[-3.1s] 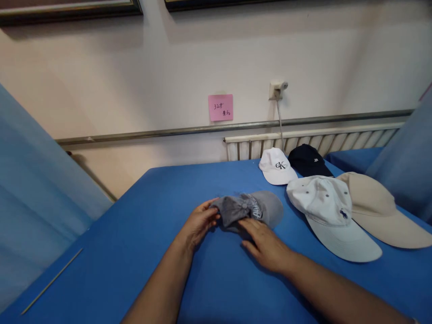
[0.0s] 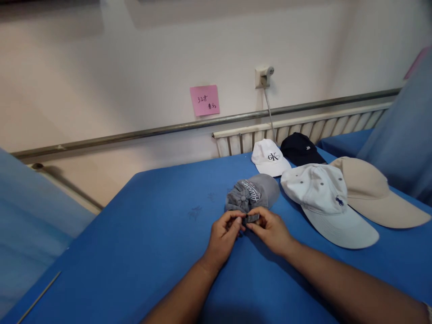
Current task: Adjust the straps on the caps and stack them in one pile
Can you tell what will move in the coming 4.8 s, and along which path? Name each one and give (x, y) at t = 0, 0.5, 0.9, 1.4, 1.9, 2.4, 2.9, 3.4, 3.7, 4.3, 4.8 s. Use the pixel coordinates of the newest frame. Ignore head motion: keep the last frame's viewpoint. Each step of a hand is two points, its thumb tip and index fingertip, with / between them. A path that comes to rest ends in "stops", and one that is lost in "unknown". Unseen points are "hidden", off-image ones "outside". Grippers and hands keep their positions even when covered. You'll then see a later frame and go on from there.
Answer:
left hand: (242, 220)/(244, 217) (247, 226)/(247, 215) (248, 228)/(248, 221) (250, 230)/(250, 223) (248, 230)/(247, 223) (249, 229)/(242, 224) (252, 235)/(240, 229) (251, 232)/(244, 229) (248, 229)/(240, 228) (247, 230)/(241, 229) (246, 226)/(245, 220)
right hand: (249, 224)/(247, 218) (249, 223)/(249, 218) (248, 221)/(251, 221) (247, 223)/(253, 222) (248, 223)/(252, 220) (249, 225)/(245, 217) (251, 233)/(244, 226) (247, 231)/(245, 225) stops

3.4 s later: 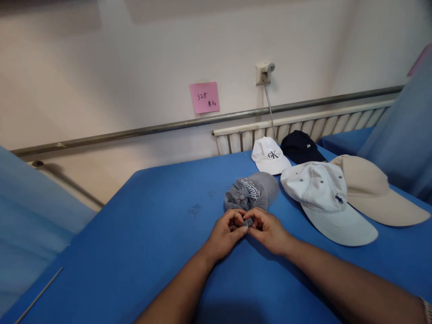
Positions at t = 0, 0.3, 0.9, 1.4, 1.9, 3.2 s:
left hand: (250, 230)/(243, 226) (247, 227)/(239, 225) (246, 227)/(241, 226) (245, 224)/(244, 218) (229, 217)/(229, 215) (217, 207)/(213, 203)
right hand: (246, 229)/(244, 223) (244, 230)/(245, 223) (245, 229)/(246, 223) (245, 227)/(244, 219) (246, 236)/(243, 226) (246, 231)/(248, 235)

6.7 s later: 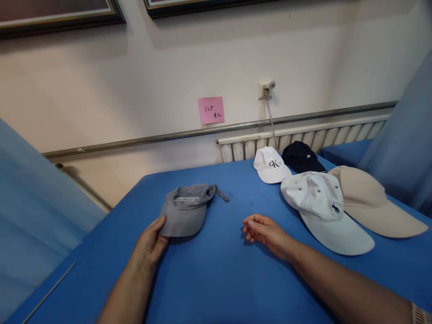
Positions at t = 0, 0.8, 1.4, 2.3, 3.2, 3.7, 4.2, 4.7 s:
pale blue cap with polo logo: (323, 207) (323, 207) (323, 207) (245, 212) (249, 207) stops
right hand: (248, 221)/(244, 224) (244, 228)/(245, 226) (381, 272)/(372, 260) (278, 193)/(277, 195) (234, 236)/(227, 226) (235, 239)/(228, 232) (233, 237)/(228, 229) (236, 232)/(234, 225)

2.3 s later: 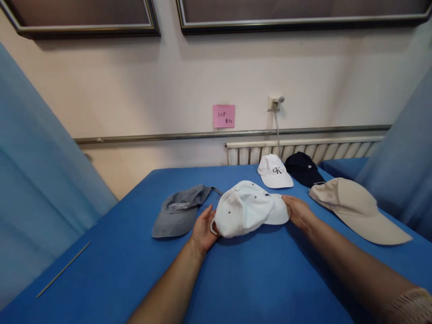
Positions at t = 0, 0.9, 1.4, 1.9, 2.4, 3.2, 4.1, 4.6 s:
pale blue cap with polo logo: (248, 209) (254, 204) (255, 204) (254, 203) (256, 203) (256, 203) (256, 204) (238, 204)
left hand: (216, 206)/(226, 206) (229, 217)/(227, 207) (234, 231)/(236, 229) (237, 225)/(235, 224) (227, 210)/(225, 210) (235, 222)/(233, 219) (236, 226)/(234, 212) (217, 209)/(222, 202)
right hand: (280, 195)/(279, 197) (238, 229)/(232, 220) (239, 232)/(233, 225) (238, 229)/(233, 222) (240, 225)/(239, 220) (239, 226)/(237, 223) (239, 228)/(237, 221) (267, 196)/(269, 189)

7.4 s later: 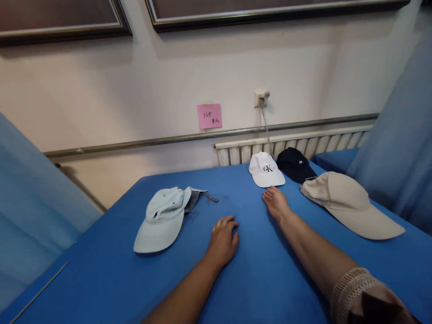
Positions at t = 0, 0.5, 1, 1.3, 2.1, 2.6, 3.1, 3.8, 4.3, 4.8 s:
white CK cap: (266, 169) (254, 171) (247, 202) (250, 201) (254, 205) (253, 205) (253, 205) (252, 204) (250, 212) (248, 177)
left hand: (236, 232)/(240, 225) (229, 222)/(230, 216) (219, 217)/(221, 214) (224, 222)/(225, 216) (240, 235)/(243, 227) (235, 229)/(234, 227) (233, 233)/(236, 229) (215, 218)/(213, 219) (213, 218)/(207, 207) (205, 212)/(191, 204)

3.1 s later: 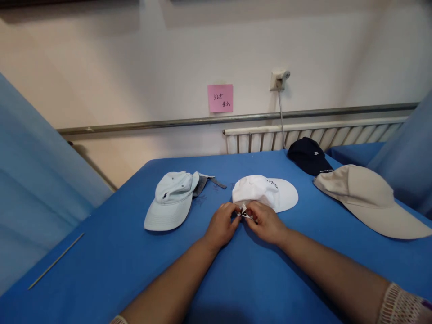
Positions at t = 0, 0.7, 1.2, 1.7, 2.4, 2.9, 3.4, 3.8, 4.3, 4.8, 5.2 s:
white CK cap: (263, 193) (262, 192) (257, 200) (257, 165) (200, 164) (167, 198) stops
beige long-brimmed cap: (369, 198) (369, 198) (369, 198) (369, 198) (369, 198) (369, 198) (369, 198) (369, 198) (371, 195) (362, 196) (256, 193)
left hand: (239, 219)/(243, 215) (222, 204)/(220, 204) (219, 203)/(213, 193) (211, 197)/(197, 188) (179, 185)/(178, 179) (130, 212)/(125, 213) (133, 210)/(113, 203) (237, 225)/(244, 225) (235, 223)/(241, 223) (235, 225)/(242, 224) (230, 220)/(237, 209)
right hand: (247, 218)/(245, 216) (246, 222)/(246, 219) (284, 185)/(287, 184) (287, 180)/(284, 175) (242, 223)/(241, 221) (241, 222)/(240, 222) (239, 223)/(239, 221) (288, 186)/(295, 175) (325, 182)/(330, 170) (311, 187)/(312, 186) (266, 203)/(273, 211)

